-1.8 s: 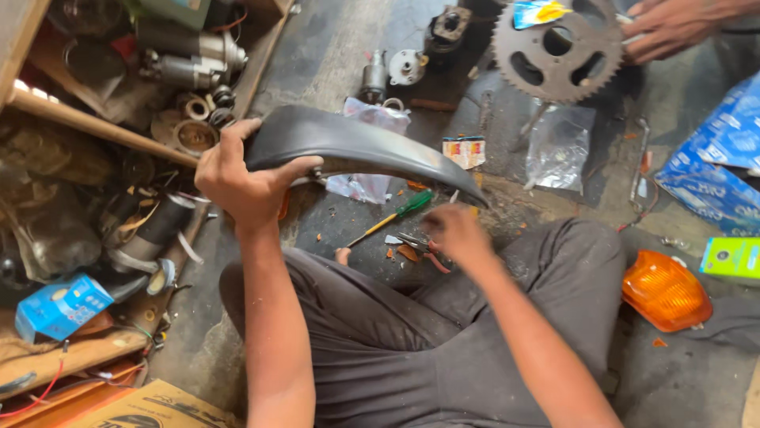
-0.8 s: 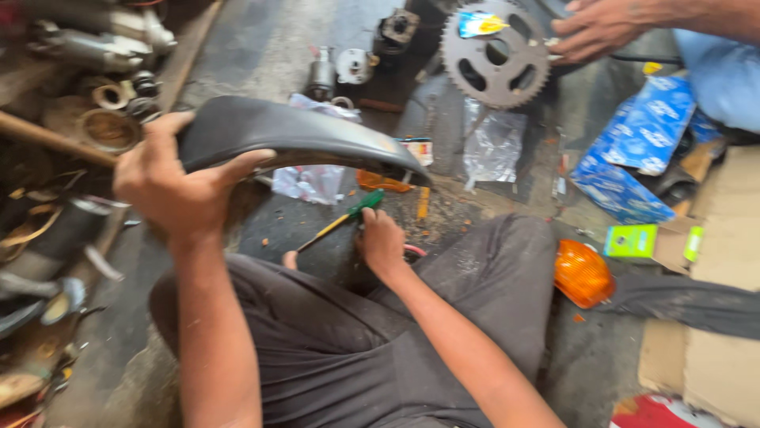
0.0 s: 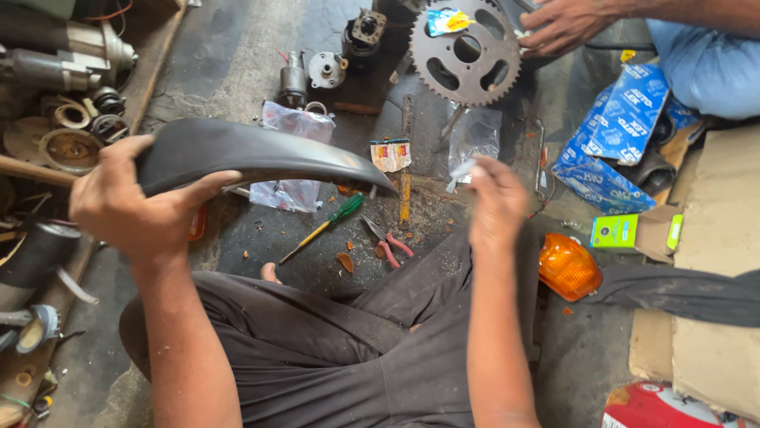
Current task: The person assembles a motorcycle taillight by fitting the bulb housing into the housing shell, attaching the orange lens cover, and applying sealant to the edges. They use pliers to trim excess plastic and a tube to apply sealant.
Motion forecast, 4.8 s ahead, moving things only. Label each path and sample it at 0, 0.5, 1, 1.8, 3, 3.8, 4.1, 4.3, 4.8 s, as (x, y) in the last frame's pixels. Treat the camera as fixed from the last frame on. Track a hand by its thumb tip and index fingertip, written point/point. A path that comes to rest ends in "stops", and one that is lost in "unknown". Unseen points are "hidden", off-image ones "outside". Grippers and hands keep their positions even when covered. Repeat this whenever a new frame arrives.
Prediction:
black curved plastic housing shell: (255, 152) (352, 253) (354, 272) (339, 284) (340, 291) (346, 285) stops
small white sealant tube: (465, 170) (482, 210) (402, 272) (360, 300) (369, 314) (371, 321) (399, 294) (394, 296) (383, 322)
left hand: (226, 184)/(149, 153) (343, 269)/(291, 196) (343, 291)/(319, 192) (332, 310)/(311, 212) (333, 319)/(313, 219) (337, 313)/(317, 217) (344, 319)/(331, 214) (346, 325)/(331, 218) (352, 326)/(329, 226)
right hand: (472, 169)/(477, 155) (502, 213)/(495, 193) (402, 285)/(400, 261) (357, 307)/(354, 294) (369, 315)/(368, 307) (377, 323)/(374, 313) (406, 303)/(408, 286) (403, 306)/(409, 287) (388, 327)/(390, 315)

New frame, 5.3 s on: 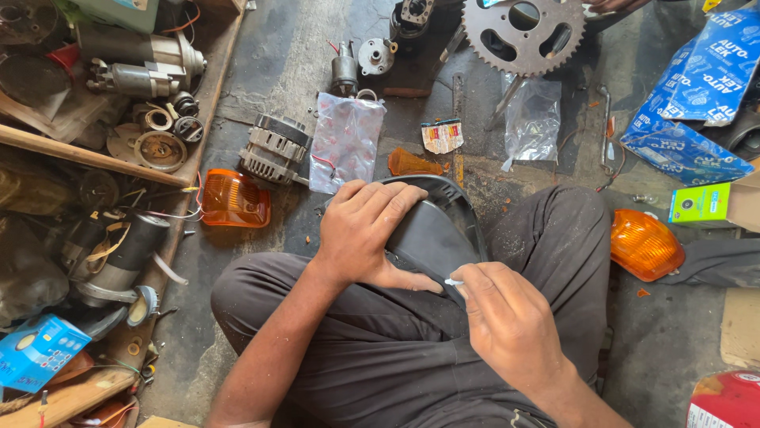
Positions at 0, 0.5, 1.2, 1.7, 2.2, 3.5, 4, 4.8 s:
black curved plastic housing shell: (435, 241) (435, 241) (437, 237) (491, 257) (492, 237) (453, 253) (436, 253) (434, 255)
small white sealant tube: (457, 282) (460, 290) (467, 272) (624, 188) hidden (579, 184) (463, 272) (453, 279)
left hand: (441, 288)/(416, 190) (439, 287)/(416, 192) (437, 273)/(412, 180) (465, 262)/(440, 178) (470, 247)/(439, 161) (445, 275)/(412, 182) (436, 285)/(406, 189) (434, 285)/(403, 189)
right hand: (464, 291)/(462, 274) (468, 296)/(462, 278) (481, 278)/(483, 268) (639, 169)/(638, 166) (624, 135)/(631, 138) (582, 198)/(579, 176) (467, 277)/(464, 263) (458, 283)/(452, 271)

